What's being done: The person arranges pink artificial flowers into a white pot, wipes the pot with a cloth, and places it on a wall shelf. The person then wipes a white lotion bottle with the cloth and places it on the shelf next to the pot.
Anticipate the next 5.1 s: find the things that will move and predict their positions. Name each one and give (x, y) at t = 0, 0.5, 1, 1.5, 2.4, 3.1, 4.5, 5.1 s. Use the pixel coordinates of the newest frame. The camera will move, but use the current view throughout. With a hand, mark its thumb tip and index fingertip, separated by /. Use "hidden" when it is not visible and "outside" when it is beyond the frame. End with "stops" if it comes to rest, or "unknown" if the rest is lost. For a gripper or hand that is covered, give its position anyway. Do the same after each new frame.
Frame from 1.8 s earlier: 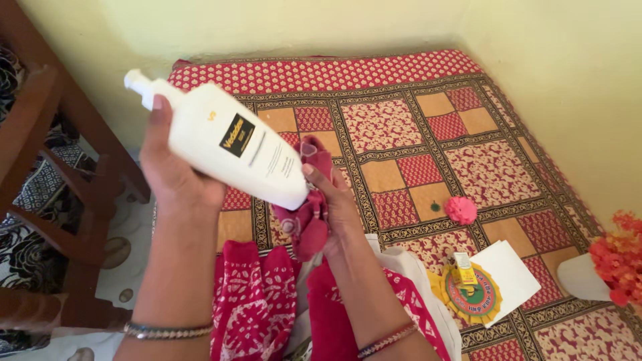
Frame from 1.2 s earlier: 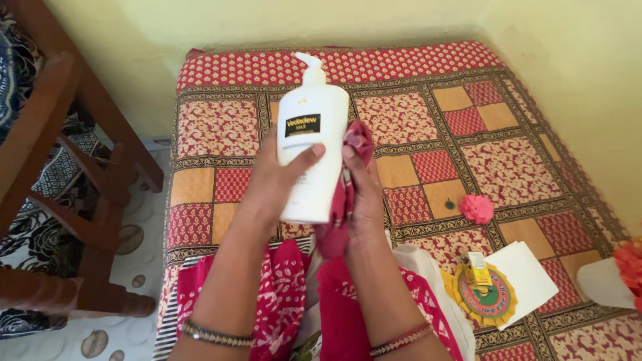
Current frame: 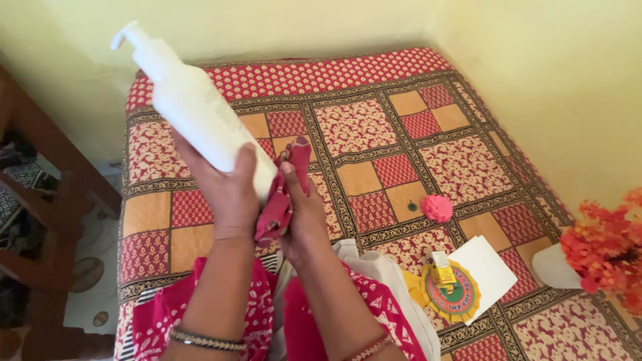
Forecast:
white lotion pump bottle: (209, 127) (208, 116) (207, 125) (262, 12) outside hidden hidden hidden
dark red patterned cloth: (280, 196) (266, 232) (264, 298) (264, 298) hidden hidden hidden hidden
left hand: (247, 147)/(172, 116) (245, 133)/(158, 87) (120, 92)/(130, 64) (269, 50)/outside outside unknown
right hand: (288, 166)/(284, 168) (272, 197)/(292, 177) (236, 203)/(245, 155) (328, 76)/(296, 62) outside unknown

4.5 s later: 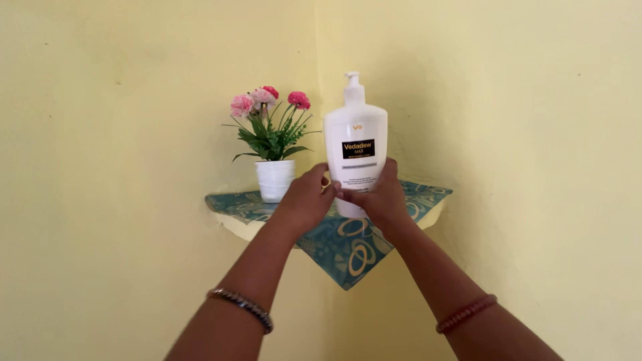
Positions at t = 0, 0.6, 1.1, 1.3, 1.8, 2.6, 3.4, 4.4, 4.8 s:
white lotion pump bottle: (357, 156) (306, 170) (311, 173) (319, 179) (319, 178) (325, 190) (330, 184) (348, 172) (342, 173)
left hand: (339, 183)/(329, 164) (311, 196)/(289, 181) (318, 203)/(301, 193) (325, 219)/(307, 203) (329, 216)/(313, 208) (325, 225)/(311, 219) (324, 224)/(330, 222) (334, 199)/(325, 188) (331, 205)/(322, 190)
right hand: (337, 191)/(370, 167) (306, 225)/(331, 194) (312, 229)/(324, 220) (323, 227)/(332, 220) (340, 210)/(341, 207) (342, 231)/(339, 227) (342, 227)/(338, 218) (359, 197)/(372, 185) (354, 203)/(364, 189)

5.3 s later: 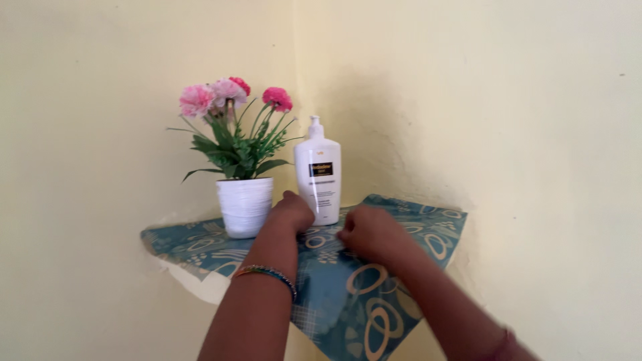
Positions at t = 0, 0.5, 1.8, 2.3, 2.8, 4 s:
white lotion pump bottle: (318, 178) (311, 168) (339, 146) hidden hidden hidden
left hand: (305, 212)/(284, 197) (309, 219)/(296, 213) outside outside outside outside
right hand: (341, 238)/(350, 236) (336, 229)/(339, 229) outside/(367, 339) outside outside outside

